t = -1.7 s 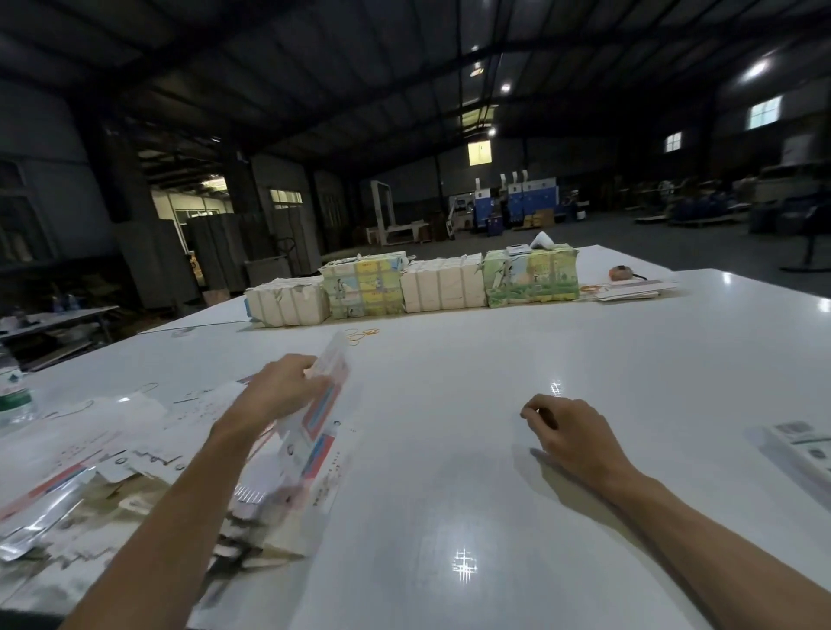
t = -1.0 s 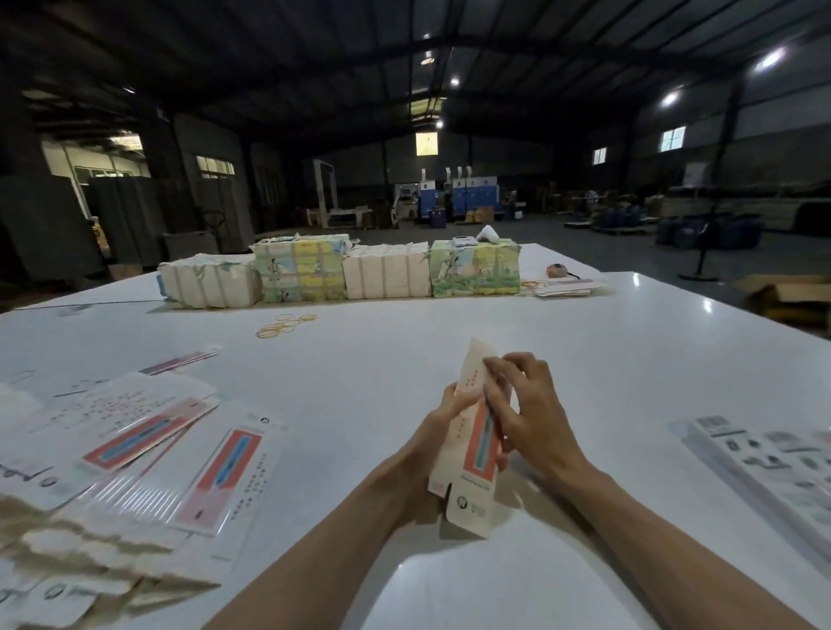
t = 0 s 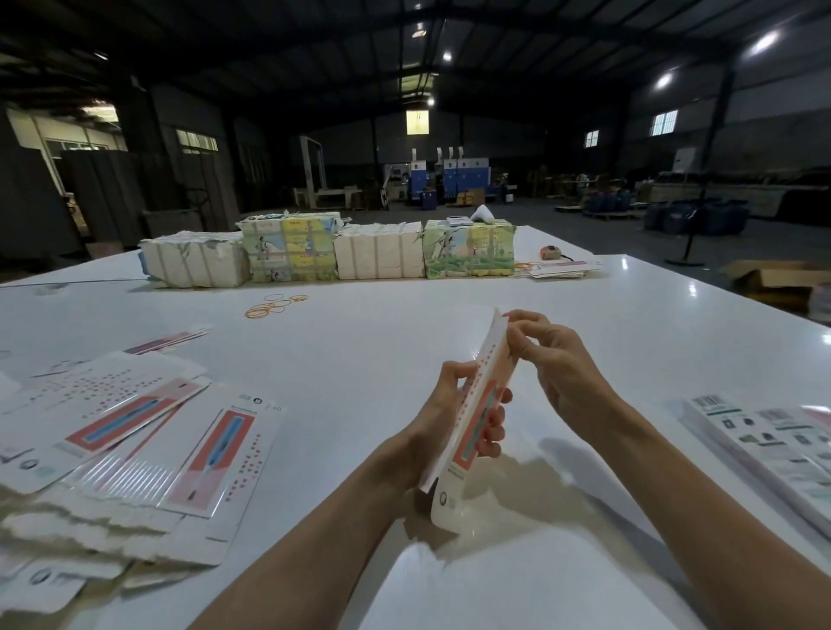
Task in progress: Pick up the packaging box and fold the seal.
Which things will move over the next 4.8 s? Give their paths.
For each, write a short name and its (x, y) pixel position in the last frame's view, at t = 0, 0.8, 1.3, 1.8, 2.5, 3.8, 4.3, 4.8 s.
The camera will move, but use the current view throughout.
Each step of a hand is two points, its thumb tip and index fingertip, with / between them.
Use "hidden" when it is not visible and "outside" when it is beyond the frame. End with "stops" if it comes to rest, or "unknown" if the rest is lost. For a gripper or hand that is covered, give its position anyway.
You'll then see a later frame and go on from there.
white and red toothbrush packaging box: (475, 422) (463, 409) (470, 413) (463, 440) (471, 442) (460, 444) (468, 448) (470, 396)
left hand: (487, 364)/(508, 405) (439, 354)/(442, 349) (507, 393)/(453, 321) (504, 403)/(455, 352) (513, 411)/(472, 351) (509, 421)/(471, 341) (511, 420)/(468, 358) (446, 347)/(448, 349)
right hand: (507, 329)/(493, 344) (472, 358)/(475, 322) (477, 360)/(475, 317) (493, 342)/(478, 343) (504, 347)/(486, 342) (489, 357)/(483, 355) (489, 369)/(480, 368) (453, 411)/(463, 389)

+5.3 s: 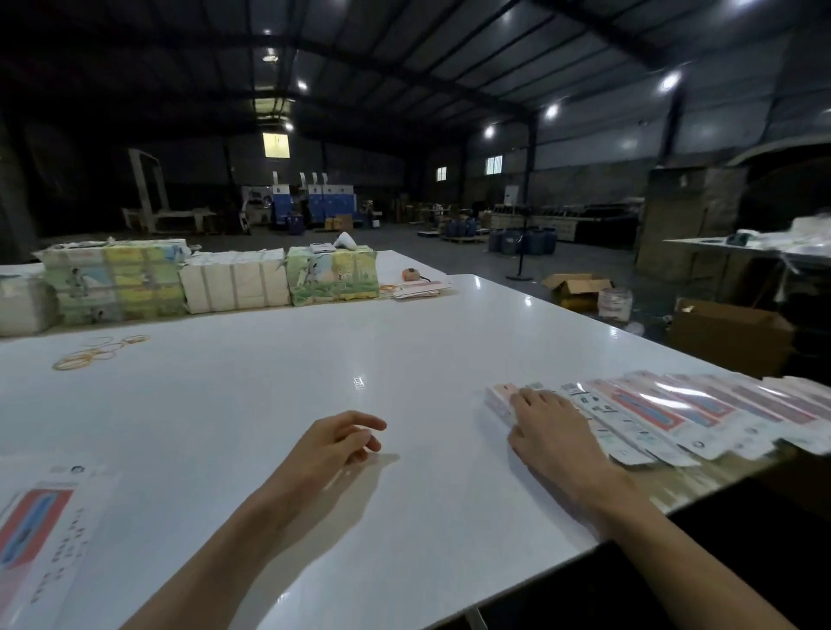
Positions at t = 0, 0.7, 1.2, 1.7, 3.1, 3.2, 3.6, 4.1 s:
white and red toothbrush packaging box: (517, 408) (543, 415) stops
white and red toothbrush packaging box: outside outside outside outside (307, 457) (307, 461) (314, 457) (292, 451)
left hand: (365, 432)/(386, 430) (324, 399)/(344, 407) (53, 454)/(66, 434) outside (300, 380)/(348, 414) (299, 382)/(349, 416) (314, 378)/(365, 414) (296, 374)/(339, 408)
right hand: (523, 418)/(515, 394) (356, 397)/(358, 403) (365, 409)/(360, 421) (362, 410)/(357, 422) (332, 393)/(329, 374) (334, 396)/(328, 382) (348, 372)/(343, 381) (332, 382)/(335, 352)

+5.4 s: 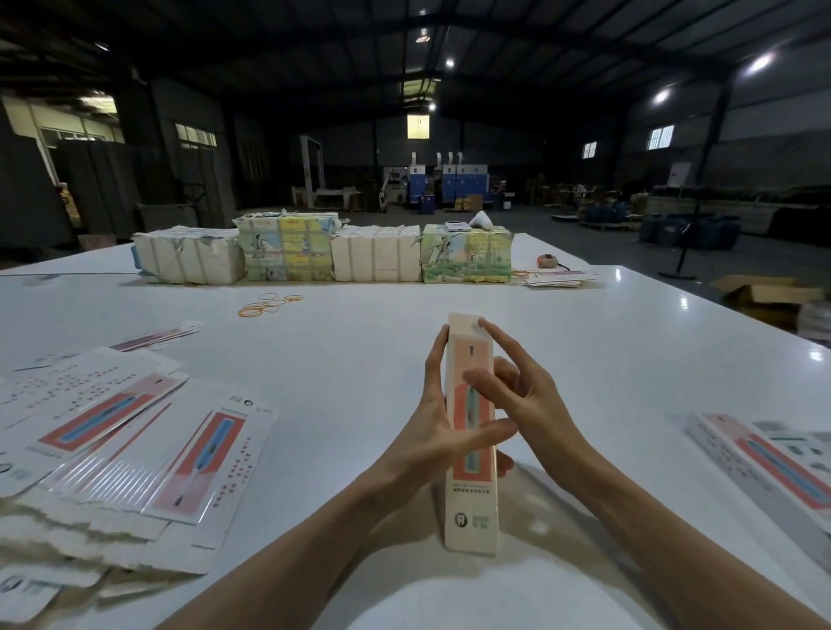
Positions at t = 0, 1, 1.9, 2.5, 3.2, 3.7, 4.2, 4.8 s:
white and red toothbrush packaging box: (471, 431) (459, 465) (454, 465) (449, 462) (467, 412) (711, 451) (769, 481) (769, 481)
left hand: (514, 418)/(454, 326) (509, 441)/(474, 360) (503, 442)/(465, 350) (495, 432)/(462, 358) (452, 367)/(457, 364) (495, 430)/(513, 428) (473, 425)/(499, 429) (314, 383)/(335, 370)
right hand: (471, 368)/(484, 318) (499, 363)/(485, 352) (505, 362)/(483, 356) (479, 374)/(473, 363) (448, 439)/(467, 375) (710, 471)/(707, 427) (544, 406)/(542, 373) (476, 422)/(472, 424)

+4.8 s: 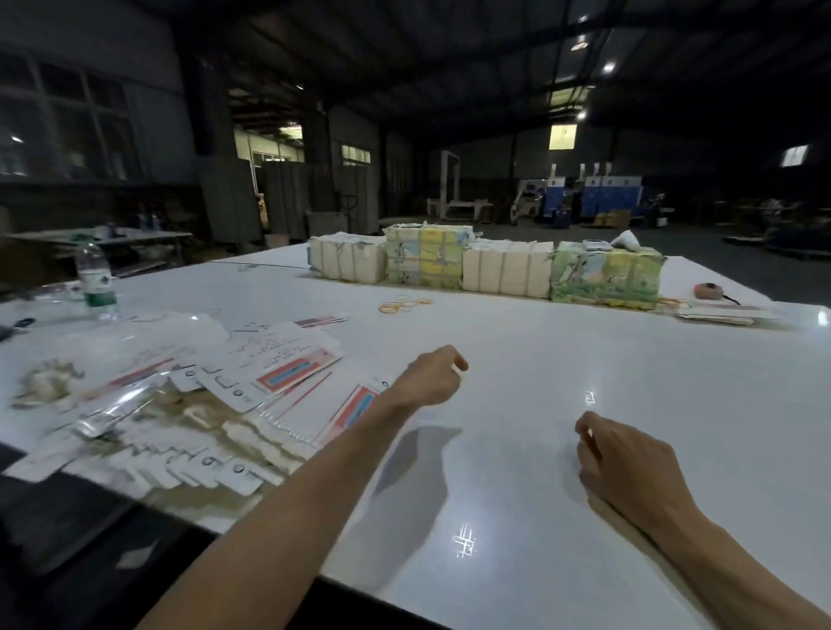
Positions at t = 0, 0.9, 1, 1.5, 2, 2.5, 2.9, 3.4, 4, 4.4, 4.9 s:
white and red toothbrush packaging box: (273, 364) (380, 348) (450, 361) (605, 450) (596, 456) (595, 449) (601, 450) (600, 450) (579, 434) (578, 441) (576, 452)
left hand: (443, 376)/(460, 369) (390, 343)/(378, 332) (455, 352)/(448, 343) (569, 381)/(610, 423) (573, 390)/(605, 431) (592, 389)/(631, 441) (596, 384)/(641, 434) (598, 386)/(641, 439) (571, 375)/(616, 429) (619, 401)/(578, 331) (623, 446)/(584, 363)
right hand: (595, 446)/(590, 447) (603, 429)/(589, 429) (603, 425)/(587, 422) (619, 390)/(619, 374) (609, 396)/(606, 369) (628, 374)/(620, 384) (639, 371)/(621, 383) (647, 363)/(630, 380) (613, 383)/(617, 353) (602, 385)/(608, 347) (585, 394)/(595, 374)

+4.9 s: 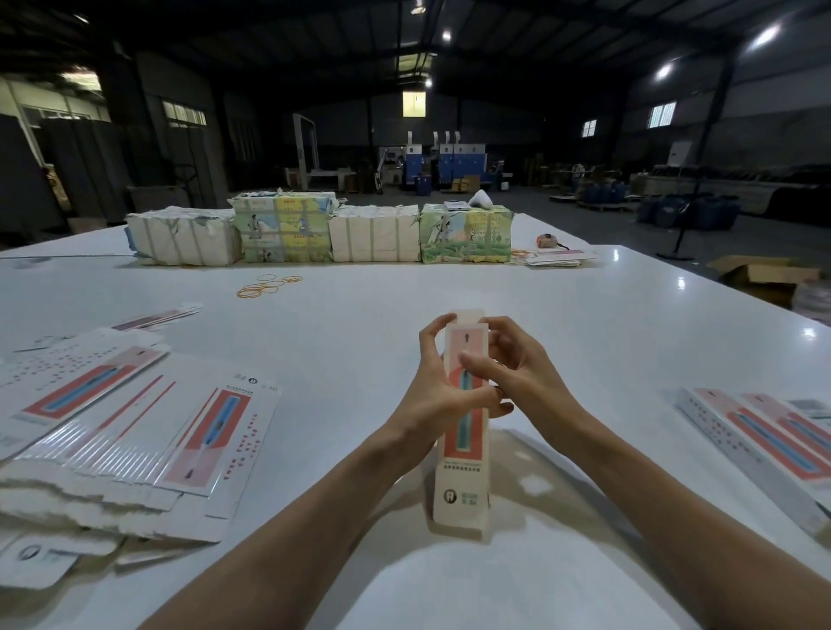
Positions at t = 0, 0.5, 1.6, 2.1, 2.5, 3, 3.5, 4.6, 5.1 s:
white and red toothbrush packaging box: (465, 418) (461, 434) (464, 435) (451, 431) (460, 423) (553, 380) (746, 431) hidden hidden
white and red toothbrush packaging box: (62, 384) (62, 384) (62, 384) (62, 384) (62, 384) hidden hidden (49, 403) (114, 380)
left hand: (503, 392)/(460, 320) (512, 404)/(479, 330) (513, 413)/(475, 324) (499, 402)/(465, 329) (472, 365)/(446, 330) (493, 370)/(493, 350) (497, 408)/(518, 407) (139, 353)/(94, 319) (147, 336)/(104, 325)
right hand: (465, 350)/(471, 328) (502, 330)/(491, 323) (502, 331)/(489, 335) (482, 339)/(474, 337) (478, 348)/(473, 323) (535, 406)/(545, 368) (732, 440)/(734, 403) (477, 372)/(464, 376) (476, 375)/(461, 379)

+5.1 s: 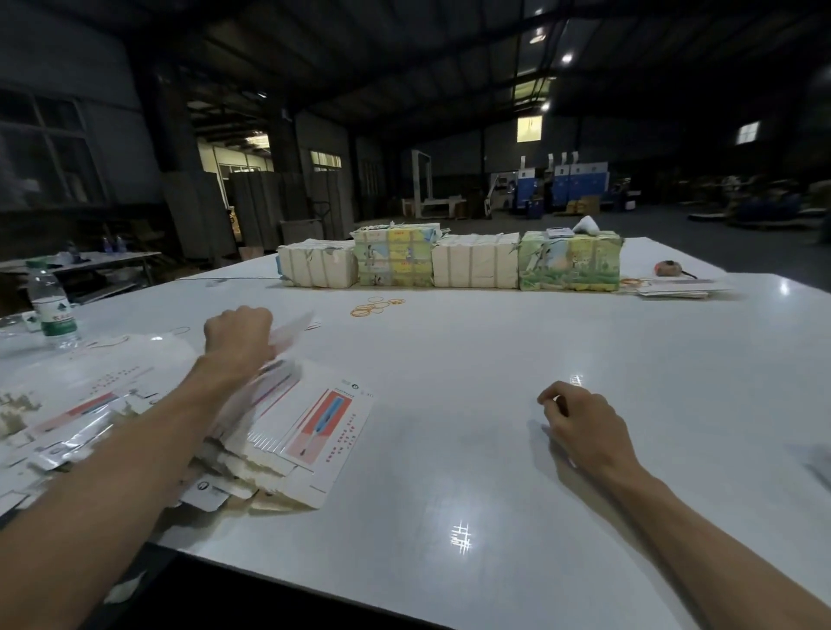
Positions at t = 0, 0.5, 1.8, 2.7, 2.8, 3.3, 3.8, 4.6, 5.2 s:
white and red toothbrush packaging box: (262, 370) (497, 389) (519, 417) (490, 406) (500, 406) (498, 405) (507, 433) (498, 436) (500, 435)
left hand: (284, 342)/(258, 332) (519, 370)/(526, 360) (544, 362)/(586, 414) (521, 359)/(564, 394) (525, 358)/(562, 378) (576, 404)/(525, 320) (578, 418)/(541, 355) (580, 429)/(549, 358) (577, 434)/(547, 351)
right hand: (556, 405)/(540, 406) (579, 377)/(565, 375) (577, 339)/(562, 352) (551, 352)/(559, 332) (556, 349)/(570, 325) (544, 360)/(560, 320) (582, 347)/(570, 350) (569, 354)/(562, 353) (582, 360)/(563, 357)

